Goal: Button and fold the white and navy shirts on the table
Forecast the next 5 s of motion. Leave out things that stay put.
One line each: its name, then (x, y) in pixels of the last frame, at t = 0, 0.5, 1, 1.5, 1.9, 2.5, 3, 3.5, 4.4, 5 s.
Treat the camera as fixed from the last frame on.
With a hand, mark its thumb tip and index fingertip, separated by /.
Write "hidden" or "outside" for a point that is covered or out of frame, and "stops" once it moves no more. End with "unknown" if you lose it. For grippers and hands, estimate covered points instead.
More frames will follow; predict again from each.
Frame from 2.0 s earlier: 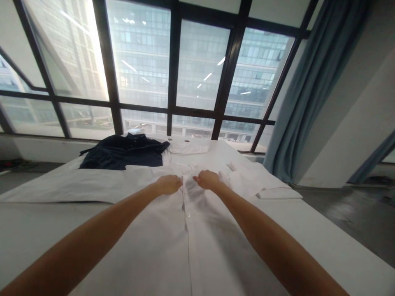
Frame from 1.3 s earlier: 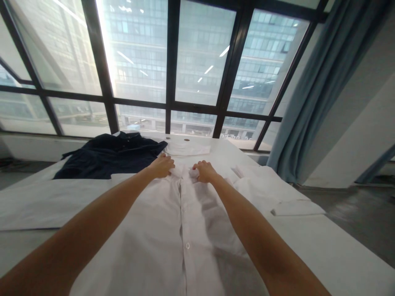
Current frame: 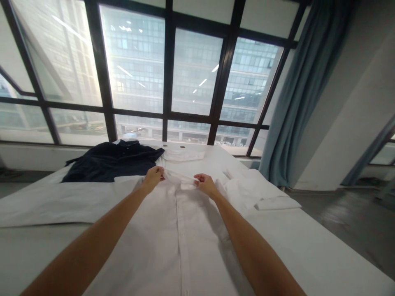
left hand: (165, 168)/(163, 172) (168, 178)/(167, 174) (164, 177)/(163, 169) (164, 175)/(164, 169) (164, 178)/(164, 169) (166, 175)/(167, 171) (167, 175)/(159, 185) (165, 177)/(164, 177) (171, 184)/(167, 174) (168, 175)/(170, 175)
right hand: (196, 182)/(194, 178) (201, 181)/(200, 176) (202, 189)/(197, 183) (202, 184)/(200, 181) (203, 184)/(201, 173) (198, 177)/(199, 174) (197, 182)/(197, 180) (195, 182)/(196, 179) (174, 185)/(174, 185) (177, 184)/(179, 186)

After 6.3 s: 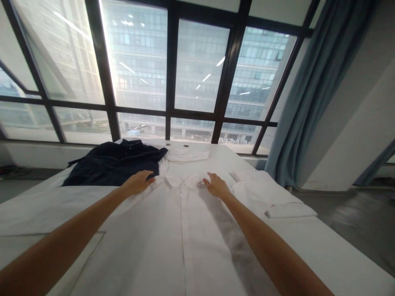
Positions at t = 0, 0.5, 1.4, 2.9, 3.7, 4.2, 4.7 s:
white long-sleeved button-up shirt: (184, 230) (187, 252) (185, 236) (184, 220) (188, 262) (186, 236) (183, 255)
left hand: (154, 180)/(153, 174) (116, 200)/(119, 192) (176, 191)/(174, 187) (171, 168)/(173, 160) (171, 214)/(172, 199) (173, 235)/(177, 216) (171, 231)/(175, 216)
right hand: (205, 180)/(207, 174) (226, 197)/(228, 191) (187, 193)/(188, 191) (197, 170)/(192, 161) (212, 196)/(212, 194) (278, 195)/(285, 199) unknown

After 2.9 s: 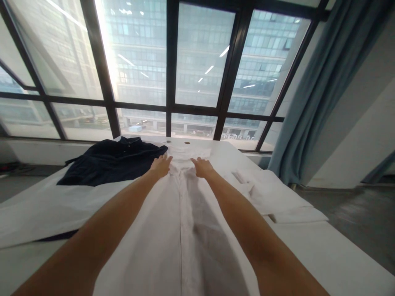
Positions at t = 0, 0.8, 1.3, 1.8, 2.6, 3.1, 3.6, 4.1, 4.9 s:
white long-sleeved button-up shirt: (183, 224) (187, 271) (185, 240) (182, 263) outside outside outside (176, 286) (173, 274)
left hand: (169, 168)/(172, 159) (169, 219)/(170, 202) (170, 245)/(175, 222) (168, 241)/(173, 222) (112, 276)/(134, 266) outside outside outside (25, 220)/(6, 221)
right hand: (197, 171)/(193, 160) (213, 200)/(213, 197) (285, 198)/(293, 202) unknown

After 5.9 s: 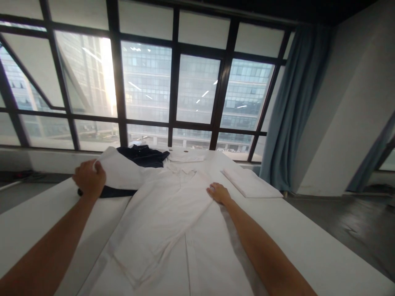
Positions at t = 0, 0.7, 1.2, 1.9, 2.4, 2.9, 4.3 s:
white long-sleeved button-up shirt: (178, 220) (181, 221) (180, 225) (183, 228) (184, 227) (185, 224) (178, 188)
left hand: (98, 163)/(95, 160) (162, 202)/(164, 193) (149, 189)/(155, 189) (140, 191)/(144, 190) (149, 196)/(154, 192) (152, 186)/(155, 187) (164, 144)/(163, 145)
right hand: (208, 189)/(210, 187) (201, 190)/(201, 190) (198, 189)/(196, 188) (222, 188)/(218, 189) (213, 182)/(212, 180) (240, 219)/(239, 221) unknown

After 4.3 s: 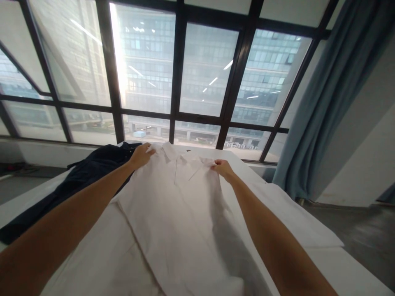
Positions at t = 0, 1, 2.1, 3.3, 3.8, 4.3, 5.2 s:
white long-sleeved button-up shirt: (173, 224) (171, 232) (166, 248) (179, 254) (185, 261) (181, 264) (172, 265)
left hand: (155, 150)/(154, 150) (149, 193)/(147, 185) (72, 285)/outside outside/(144, 272) outside/(161, 285) outside/(163, 295) outside/(154, 269)

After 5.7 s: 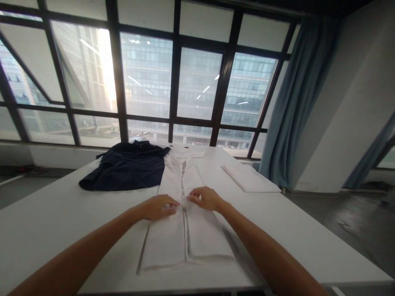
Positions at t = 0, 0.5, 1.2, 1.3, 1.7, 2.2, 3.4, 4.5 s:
left hand: (174, 212)/(179, 203) (170, 187)/(172, 187) (172, 165)/(174, 166) (171, 164)/(173, 164) (172, 165)/(172, 163) unknown
right hand: (188, 202)/(189, 196) (194, 190)/(194, 190) unknown

